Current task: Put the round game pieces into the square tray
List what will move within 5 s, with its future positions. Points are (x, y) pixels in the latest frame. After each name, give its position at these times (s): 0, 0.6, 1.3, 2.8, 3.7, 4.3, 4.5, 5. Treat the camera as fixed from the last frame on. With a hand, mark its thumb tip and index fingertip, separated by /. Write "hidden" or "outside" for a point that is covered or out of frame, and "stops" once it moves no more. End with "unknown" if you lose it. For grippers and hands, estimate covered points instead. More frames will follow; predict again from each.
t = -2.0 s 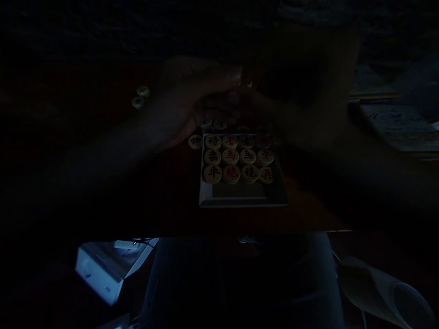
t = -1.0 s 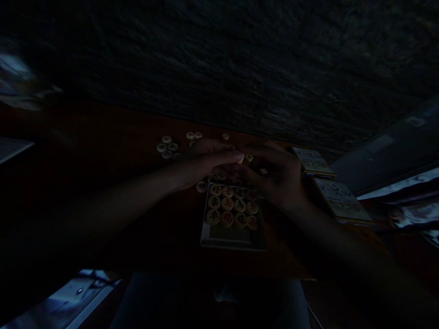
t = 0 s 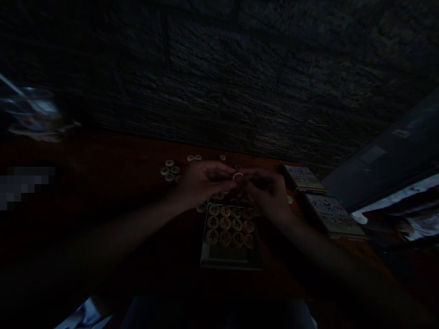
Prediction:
left hand: (239, 186)/(237, 173) (236, 180)/(241, 170) (238, 182)/(239, 173) (235, 185)/(240, 176) (238, 176)/(239, 165) (242, 176)/(244, 176) (248, 186)/(249, 186) (244, 183)/(247, 186)
right hand: (235, 179)/(234, 174) (234, 179)/(234, 176) (235, 177)/(231, 180) (234, 179)/(234, 179) (238, 182)/(234, 170) (262, 215)/(254, 209) (269, 248)/(257, 238) (261, 249)/(251, 250)

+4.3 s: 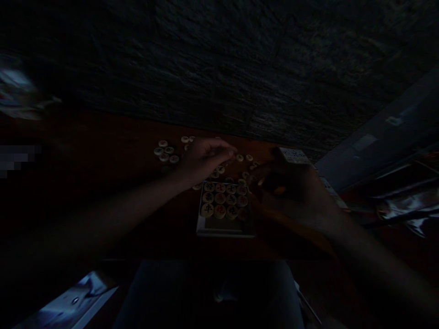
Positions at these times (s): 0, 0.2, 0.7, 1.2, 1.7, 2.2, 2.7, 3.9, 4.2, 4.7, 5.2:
round wooden chess piece with black character: hidden hidden hidden hidden hidden hidden hidden hidden hidden (203, 158) (216, 139)
left hand: (237, 151)/(239, 152) (242, 162)/(244, 163) (239, 159)/(242, 162) (236, 155)/(238, 159) (204, 88)/(213, 96) (225, 127)/(229, 132) (189, 132)/(193, 139) (198, 153)/(202, 153) (198, 156)/(216, 160) (204, 160)/(208, 162) (218, 142)/(220, 136)
right hand: (255, 188)/(248, 183) (261, 217)/(250, 209) (253, 219)/(244, 220) (257, 217)/(243, 218) (262, 165)/(255, 164) unknown

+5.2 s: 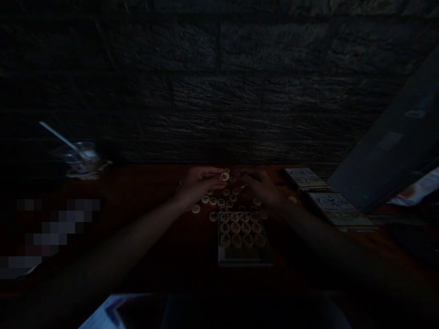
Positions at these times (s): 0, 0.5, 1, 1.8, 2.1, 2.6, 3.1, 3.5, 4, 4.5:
round wooden chess piece with black character: (225, 176) (236, 182) (233, 189) stops
left hand: (226, 179)/(227, 173) (234, 182)/(237, 178) (232, 196)/(234, 185) (231, 192)/(231, 183) (230, 191)/(232, 184) (232, 196)/(234, 187) (233, 196)/(234, 186) (234, 199)/(235, 186) (233, 196)/(236, 185) (231, 192)/(235, 184)
right hand: (237, 174)/(232, 177) (234, 181)/(236, 183) (230, 193)/(229, 188) (231, 195)/(228, 185) (229, 195)/(228, 187) (232, 190)/(230, 190) (231, 190)/(231, 189) (231, 194)/(231, 190) stops

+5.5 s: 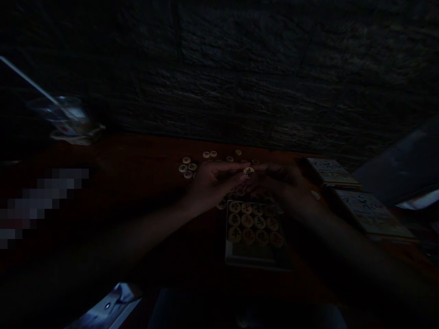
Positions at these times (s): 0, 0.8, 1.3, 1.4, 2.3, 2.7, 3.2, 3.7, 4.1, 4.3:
left hand: (248, 177)/(253, 166) (252, 187)/(255, 170) (249, 175)/(250, 163) (249, 178)/(250, 167) (249, 181)/(250, 169) (250, 183)/(252, 170) (249, 184)/(254, 169) stops
right hand: (251, 178)/(248, 173) (248, 183)/(248, 176) (252, 172)/(247, 166) (253, 172)/(248, 168) (251, 174)/(245, 178) (249, 181)/(244, 173) (249, 182)/(244, 171) (251, 183)/(244, 177) (250, 181)/(243, 179) (251, 179)/(243, 181)

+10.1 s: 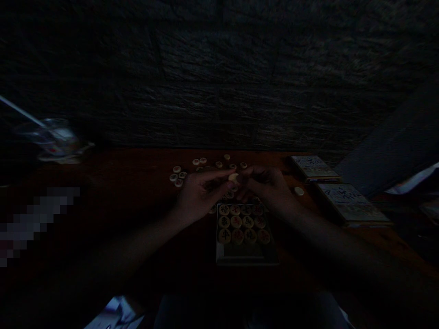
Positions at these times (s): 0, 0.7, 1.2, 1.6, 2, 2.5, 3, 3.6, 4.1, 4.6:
left hand: (233, 184)/(235, 172) (235, 187)/(243, 171) (233, 183)/(242, 174) (236, 187)/(241, 170) (235, 184)/(242, 169) (235, 183)/(242, 177) (238, 193)/(245, 179) (236, 184)/(237, 178) (233, 175)/(238, 185) (230, 174)/(233, 185)
right hand: (234, 179)/(233, 180) (232, 181)/(232, 181) (231, 183)/(233, 185) (231, 184)/(231, 181) (230, 191)/(230, 179) unknown

